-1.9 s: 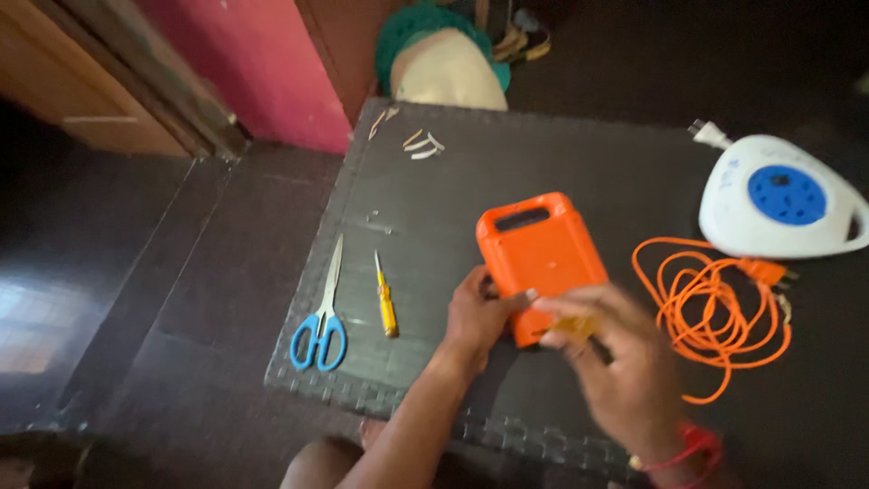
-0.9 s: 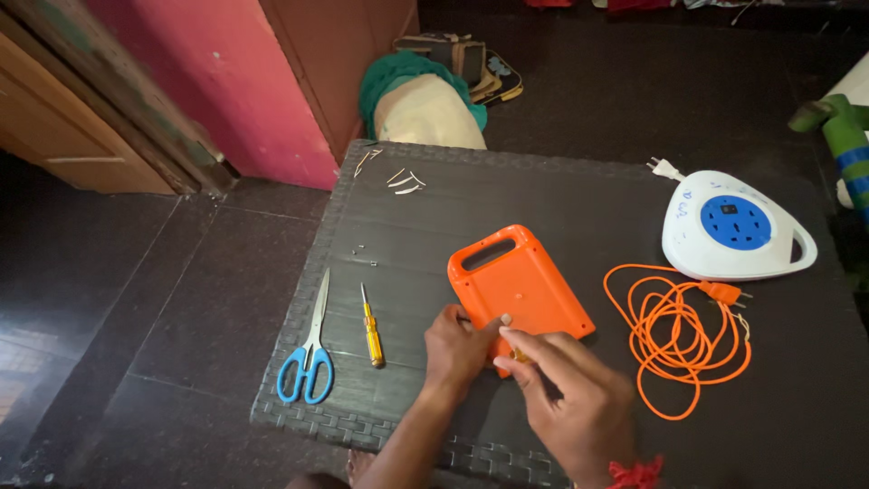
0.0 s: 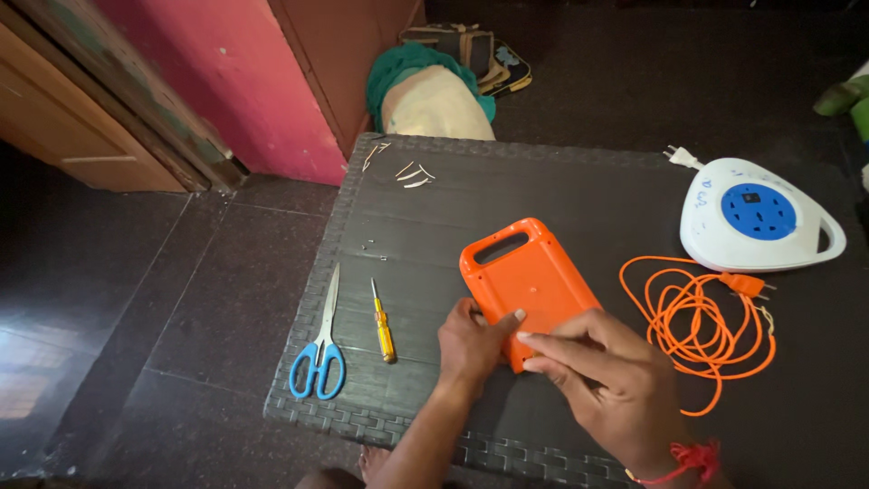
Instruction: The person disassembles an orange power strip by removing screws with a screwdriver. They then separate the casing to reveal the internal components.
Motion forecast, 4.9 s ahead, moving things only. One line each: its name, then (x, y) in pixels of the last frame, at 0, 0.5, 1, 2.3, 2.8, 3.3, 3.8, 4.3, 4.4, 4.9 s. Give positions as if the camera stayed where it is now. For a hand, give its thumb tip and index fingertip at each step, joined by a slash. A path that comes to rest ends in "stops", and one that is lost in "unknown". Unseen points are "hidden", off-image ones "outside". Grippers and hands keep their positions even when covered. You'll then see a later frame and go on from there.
right hand: (529, 366)/(529, 332) (541, 347)/(517, 326) (534, 348)/(529, 316) (523, 371)/(507, 344) (533, 347)/(512, 325) (534, 342)/(521, 318) (543, 340)/(518, 319) (524, 353)/(511, 329) (524, 351)/(505, 331) (532, 346)/(524, 315)

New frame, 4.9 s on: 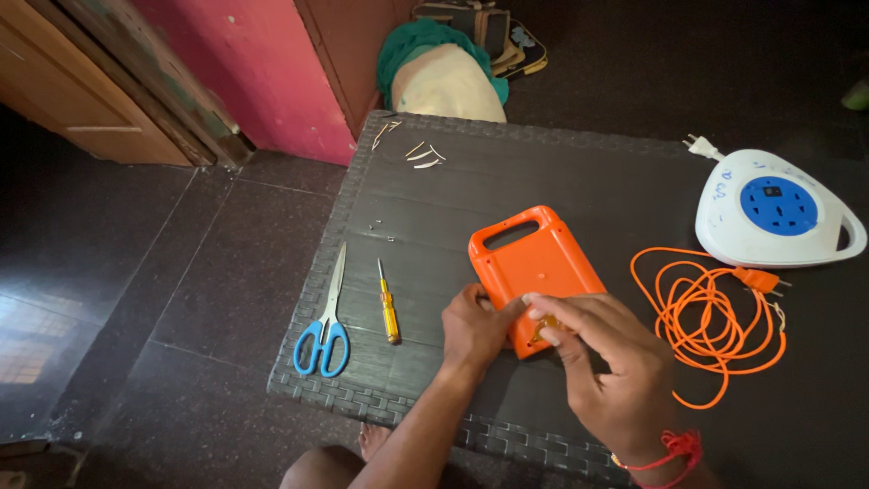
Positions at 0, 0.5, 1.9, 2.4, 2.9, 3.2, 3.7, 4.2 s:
right hand: (548, 327)/(540, 295) (521, 345)/(524, 308) (538, 335)/(533, 309) (528, 344)/(524, 316) (544, 333)/(535, 310) (553, 324)/(540, 304) (553, 321)/(544, 302) (545, 329)/(540, 307)

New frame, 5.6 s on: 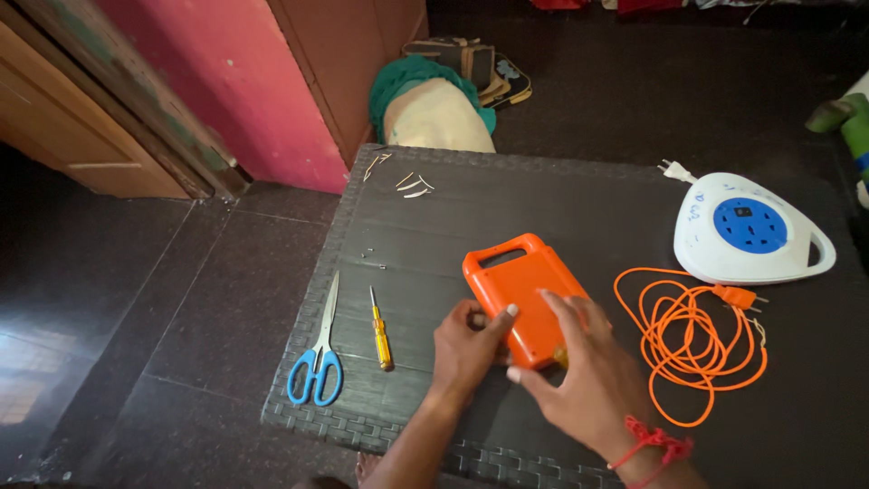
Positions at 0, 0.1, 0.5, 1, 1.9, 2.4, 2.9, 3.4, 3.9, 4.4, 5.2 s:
orange power strip: (531, 299) (538, 295) (546, 288) (527, 294) (529, 321) (529, 321) (529, 321) (529, 321) (520, 329) (530, 341) (536, 349)
yellow screwdriver: (559, 357) (553, 364) (563, 352) (555, 364) (570, 354) (369, 345) (364, 316) (357, 292) (368, 314) stops
amber tester screwdriver: (379, 329) (379, 329) (379, 329) (379, 329) (379, 329) (379, 329) (383, 330) (417, 342) (550, 333) (569, 373) (557, 373)
left hand: (511, 310)/(499, 317) (513, 310)/(504, 309) (515, 322)/(508, 299) (484, 309)/(489, 293) (460, 310)/(453, 324) (411, 322)/(444, 334) (379, 326)/(369, 284) (380, 316)/(373, 302) (444, 320)/(433, 295) (492, 314)/(471, 316) (485, 322)/(471, 321)
right hand: (518, 364)/(545, 288) (525, 380)/(546, 300) (533, 358)/(557, 304) (541, 368)/(551, 352) (490, 416)/(486, 411) (374, 428)/(376, 433) (393, 353)/(391, 317) (432, 364)/(430, 318) (576, 329)/(567, 329) (602, 342)/(584, 355) (574, 370)/(564, 360)

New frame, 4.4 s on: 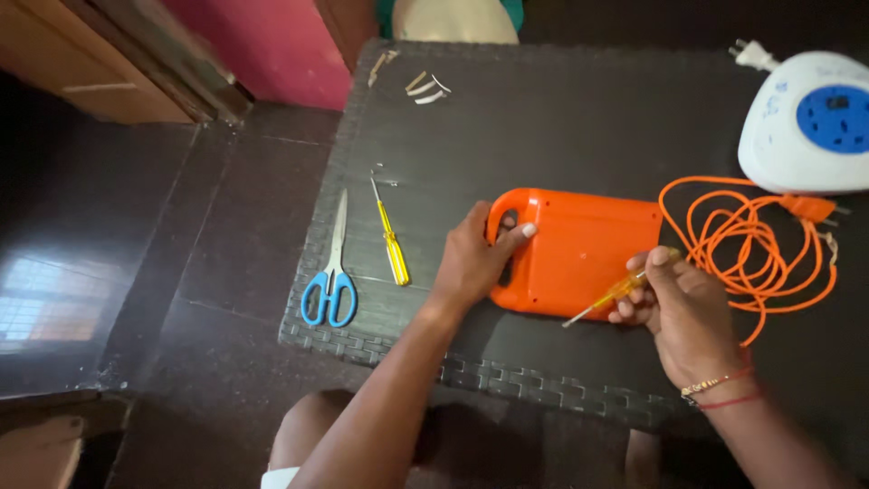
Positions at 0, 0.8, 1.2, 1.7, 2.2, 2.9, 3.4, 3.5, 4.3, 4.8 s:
amber tester screwdriver: (618, 291) (608, 289) (573, 303) (554, 297) (534, 290) (532, 292) (525, 290) (525, 291) (531, 299) (519, 307)
left hand: (533, 227)/(508, 231) (523, 237)/(508, 237) (513, 220)/(502, 208) (503, 205)/(501, 198) (494, 207)/(490, 199) stops
right hand: (661, 256)/(636, 271) (628, 286)/(616, 275) (547, 320)/(560, 285) (510, 308)/(522, 260) (512, 304)/(522, 260) (506, 310)/(509, 258) (518, 298)/(511, 278) (519, 296)/(500, 281) (498, 314)/(519, 282) (517, 313)/(493, 288)

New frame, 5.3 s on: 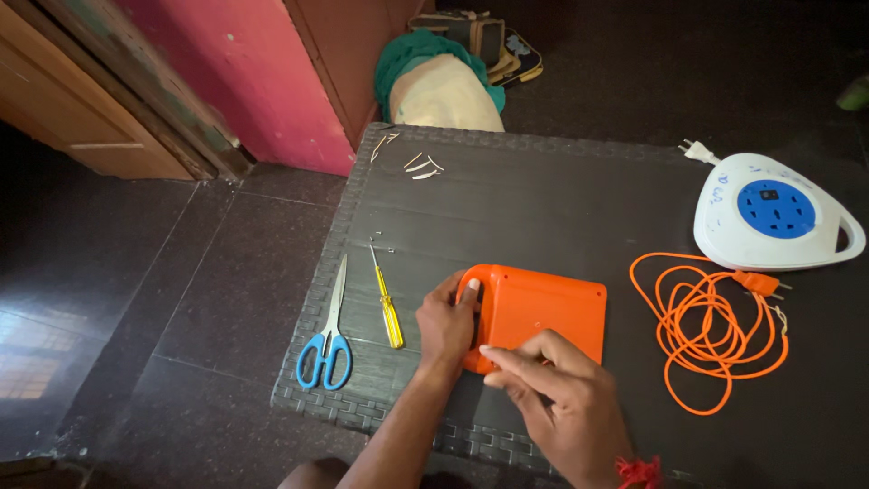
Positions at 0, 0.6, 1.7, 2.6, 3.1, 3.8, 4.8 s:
right hand: (490, 381)/(486, 347) (508, 365)/(504, 348) (522, 367)/(492, 347) (514, 372)/(482, 362) (505, 366)/(497, 336) (493, 383)/(482, 353) (515, 356)/(499, 342)

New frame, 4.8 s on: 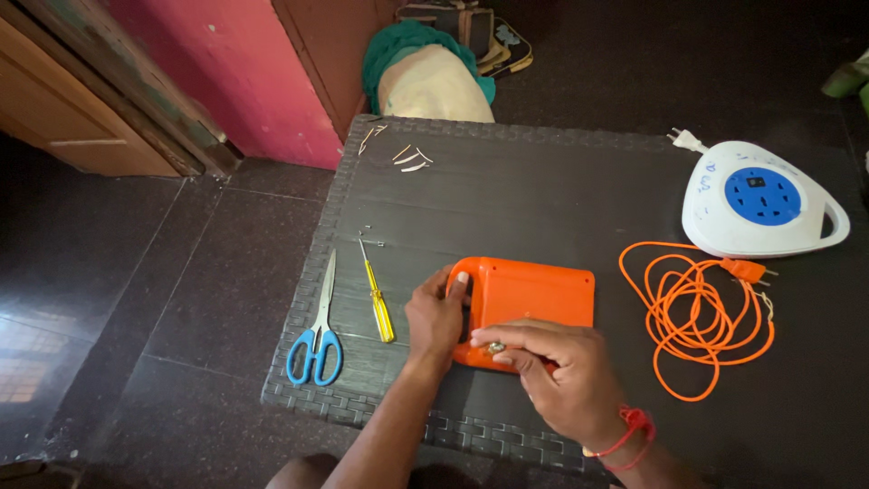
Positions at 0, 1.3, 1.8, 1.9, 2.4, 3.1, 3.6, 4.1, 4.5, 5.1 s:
right hand: (501, 345)/(484, 331) (502, 344)/(499, 321) (505, 345)/(491, 322) (508, 346)/(490, 324) (485, 373)/(478, 338) (499, 355)/(476, 332) (489, 354)/(474, 328) (491, 353)/(480, 323) (498, 352)/(482, 326) (480, 371)/(460, 338)

